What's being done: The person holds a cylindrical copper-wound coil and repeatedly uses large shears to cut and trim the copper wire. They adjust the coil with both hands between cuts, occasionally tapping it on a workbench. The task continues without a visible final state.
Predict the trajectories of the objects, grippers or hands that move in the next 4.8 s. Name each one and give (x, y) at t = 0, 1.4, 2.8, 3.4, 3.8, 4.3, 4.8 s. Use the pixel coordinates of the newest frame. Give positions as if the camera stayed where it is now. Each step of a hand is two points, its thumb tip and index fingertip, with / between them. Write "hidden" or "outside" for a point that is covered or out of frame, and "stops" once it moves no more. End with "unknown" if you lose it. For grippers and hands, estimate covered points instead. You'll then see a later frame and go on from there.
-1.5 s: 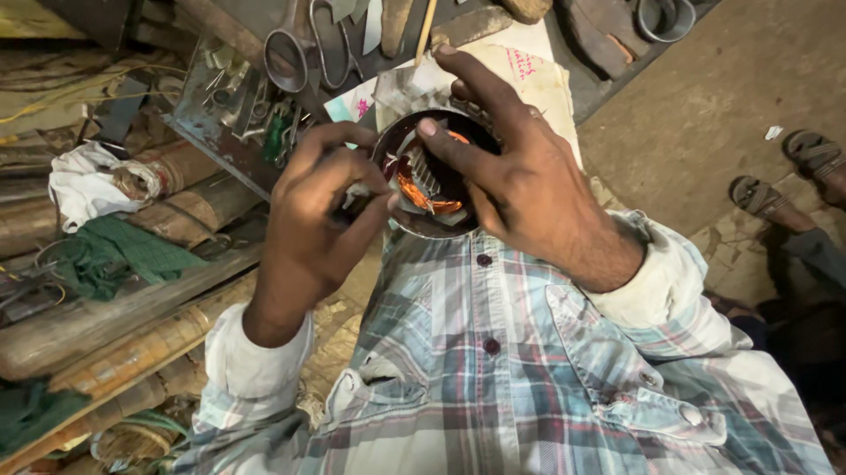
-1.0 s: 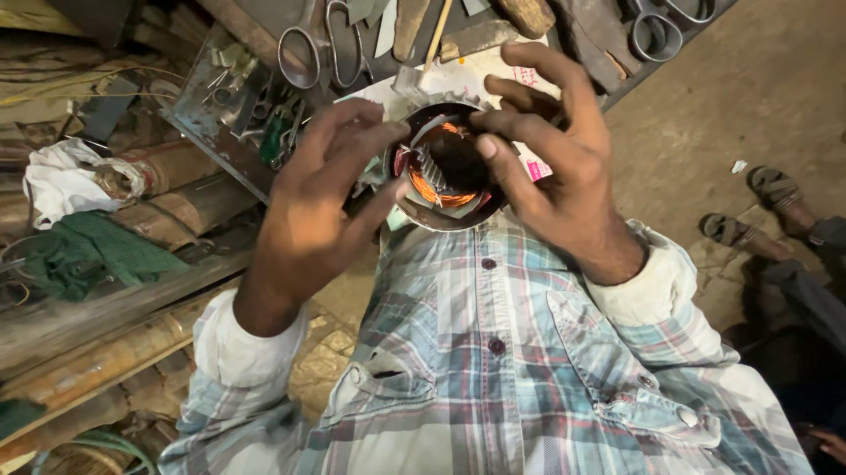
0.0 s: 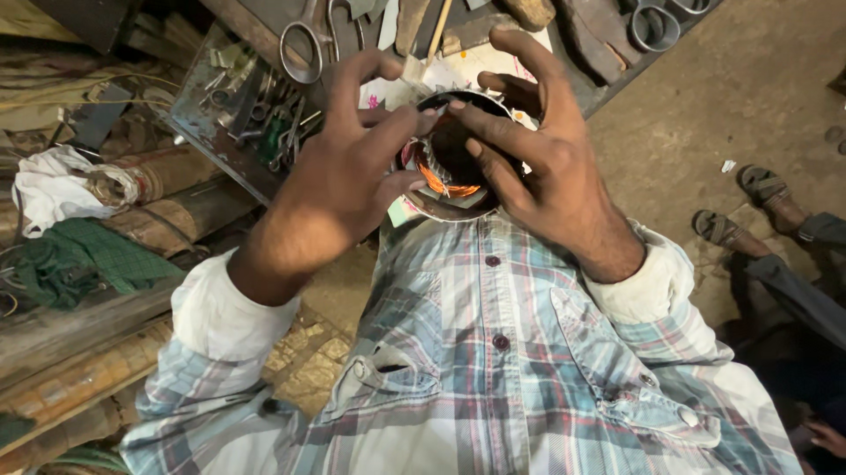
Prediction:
copper-wound motor stator in finned housing: (456, 156) (460, 152) (466, 145) (464, 146) (466, 137) (480, 120) (488, 117)
large steel shears: (653, 7) (653, 7) (653, 7) (653, 7) outside outside (654, 36)
left hand: (417, 175)/(423, 118) (421, 177)/(442, 90) (462, 181)/(447, 181) (456, 199)/(457, 184) (484, 195)/(466, 187) (493, 171)/(477, 183) (415, 188)/(413, 178)
right hand: (472, 140)/(454, 106) (465, 230)/(479, 191) (537, 158)/(544, 143) (522, 176)/(534, 161) (670, 10)/outside (811, 92)/(779, 57) (720, 68)/outside

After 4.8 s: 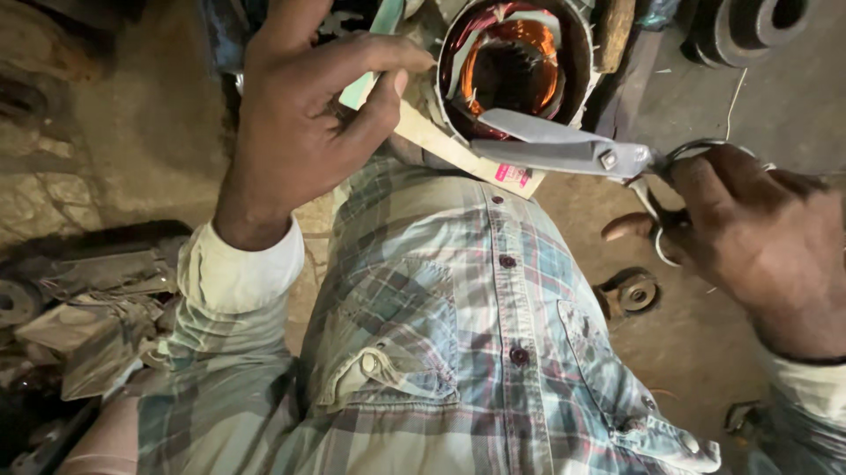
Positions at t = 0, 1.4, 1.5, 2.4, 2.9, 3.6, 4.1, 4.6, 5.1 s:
copper-wound motor stator in finned housing: (513, 75) (521, 72) (521, 72) (532, 101) (609, 136) (646, 172) (711, 172) (702, 185) (699, 179)
large steel shears: (619, 161) (684, 127) (751, 114) (695, 169) (696, 258) (735, 330) (736, 294) (758, 248) (753, 244)
left hand: (376, 68)/(392, 50) (473, 163)/(480, 101) (481, 176)/(491, 113) (473, 178)/(498, 160) (580, 76)/(630, 22) (602, 217)/(584, 208) (618, 171)/(631, 175) (530, 176)/(543, 169) (552, 190)/(563, 178)
right hand: (629, 221)/(691, 178) (651, 196)/(724, 166) (680, 191)/(754, 179) (625, 227)/(672, 233) (603, 306)/(586, 256) (629, 336)/(641, 332) (702, 352)/(767, 331) (759, 317)/(830, 290) (748, 308)/(809, 288)

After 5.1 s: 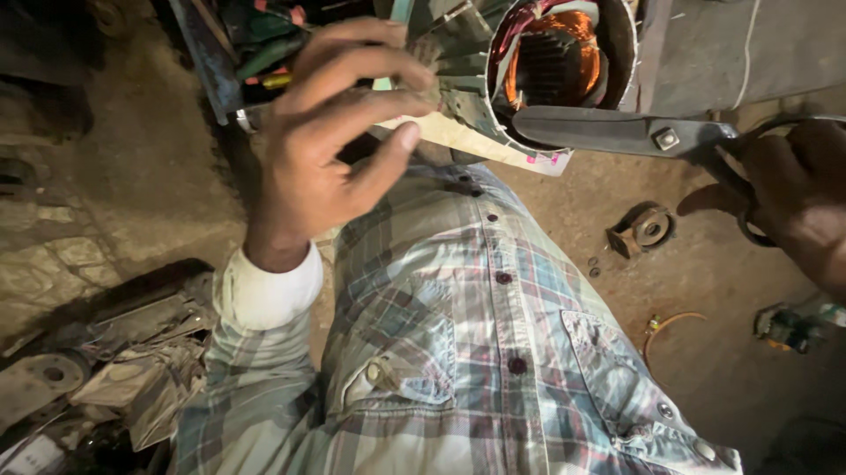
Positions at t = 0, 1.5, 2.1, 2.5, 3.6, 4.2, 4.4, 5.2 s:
copper-wound motor stator in finned housing: (555, 69) (475, 113) (475, 113) (439, 114) (431, 117) (433, 124) (428, 120) (424, 125)
large steel shears: (677, 137) hidden (744, 88) stops
left hand: (426, 125)/(429, 108) (359, 137)/(360, 104) (366, 101)/(361, 3) (417, 90)/(437, 64) (424, 70)/(435, 55) (400, 125)/(422, 73) (409, 121)/(425, 64) (401, 112)/(439, 50)

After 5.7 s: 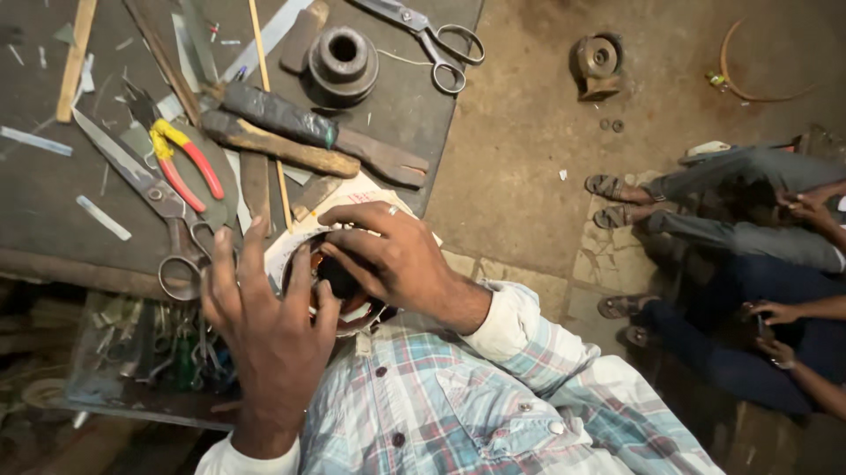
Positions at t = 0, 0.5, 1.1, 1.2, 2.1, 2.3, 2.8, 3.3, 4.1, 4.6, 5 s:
copper-wound motor stator in finned housing: (341, 282) (337, 277) (329, 278) (330, 279) (329, 276) (326, 275) (334, 273) (351, 279) (351, 279) (356, 275) (378, 278)
small flat wooden wedge: (315, 194) (315, 194) (315, 194) (315, 194) (315, 194) (315, 194) (315, 194) (315, 194) (367, 120) (355, 244) (293, 230)
left hand: (323, 287)/(303, 251) (325, 287)/(306, 249) (313, 289)/(294, 248) (312, 288)/(295, 245) (310, 288)/(292, 246) (315, 291)/(294, 248) (320, 294)/(299, 247) (287, 307)/(262, 274) (251, 275)/(238, 251) (327, 276)/(244, 182) (340, 265)/(285, 175)
right hand: (333, 255)/(329, 237) (332, 250)/(330, 232) (323, 250)/(318, 232) (321, 249)/(316, 229) (322, 245)/(318, 226) (323, 246)/(319, 227) (330, 248)/(327, 228) (418, 165)/(417, 150) (370, 141)/(373, 122) (389, 244)/(393, 239) (311, 244)/(309, 223)

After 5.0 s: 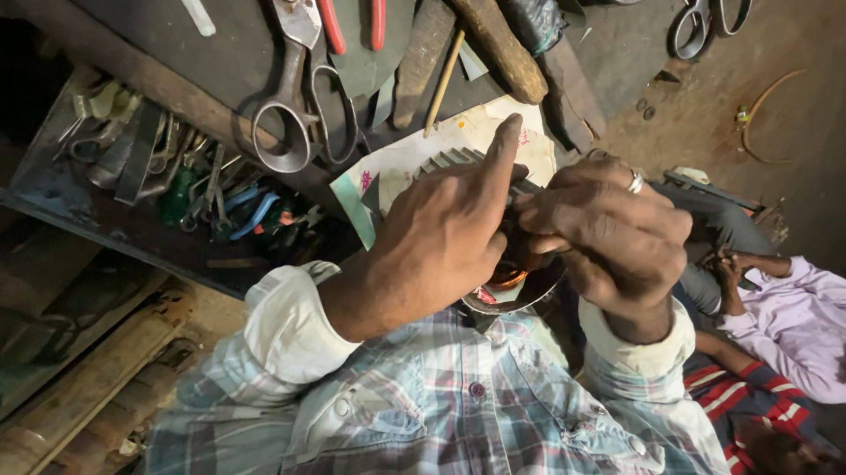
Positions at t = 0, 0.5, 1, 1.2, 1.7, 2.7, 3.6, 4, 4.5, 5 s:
copper-wound motor stator in finned housing: (509, 251) (508, 253) (506, 251) (498, 242) (486, 234) (481, 237) (482, 254) (465, 248) (455, 244) (450, 242)
small flat wooden wedge: (526, 211) (696, 225) (525, 128) stops
left hand: (492, 229)/(508, 108) (515, 240)/(522, 136) (507, 226)/(516, 195) (535, 240)/(561, 186) (535, 224)/(558, 192) (549, 268)/(564, 259) (466, 217)/(513, 214) (451, 212)/(496, 210) (444, 197)/(487, 199) (429, 195)/(480, 195)
right hand: (550, 246)/(546, 211) (688, 220)/(702, 191) (567, 143)/(578, 129) (563, 226)/(585, 179) (535, 234)/(545, 186) (528, 234)/(543, 194) (521, 283)/(547, 261) (511, 275)/(525, 243) (502, 274)/(521, 240) (499, 275)/(521, 245)

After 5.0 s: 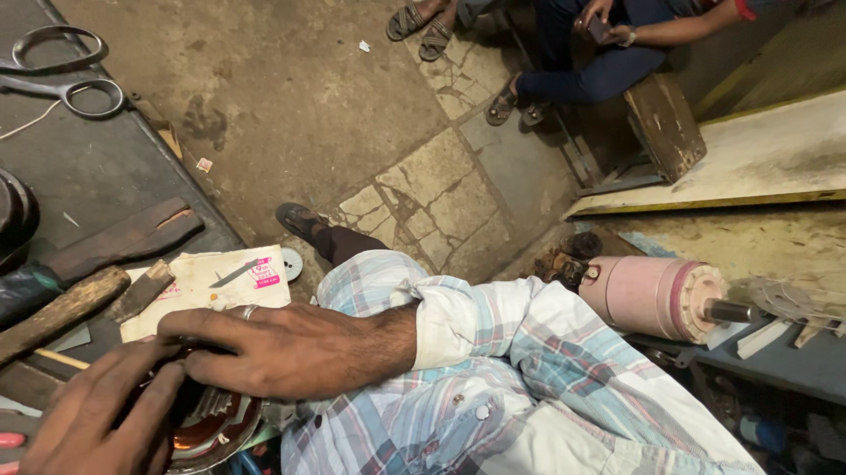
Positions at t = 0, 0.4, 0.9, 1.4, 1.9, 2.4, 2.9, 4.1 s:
copper-wound motor stator in finned housing: (201, 409) (201, 409) (199, 412) (197, 412) (198, 412) (202, 402) (186, 397) (175, 387)
left hand: (164, 405)/(174, 359) (163, 403)/(173, 365) (163, 403)/(177, 361) (175, 379)/(167, 355) (171, 384)/(165, 351) (177, 373)/(169, 342) (161, 379)/(127, 342) (143, 362)/(121, 323)
right hand: (234, 382)/(194, 365) (224, 384)/(193, 363) (199, 368)/(176, 336) (200, 370)/(175, 340) (199, 367)/(179, 339) (199, 359)/(173, 327) (190, 355)/(154, 329) (640, 243)/(758, 134)

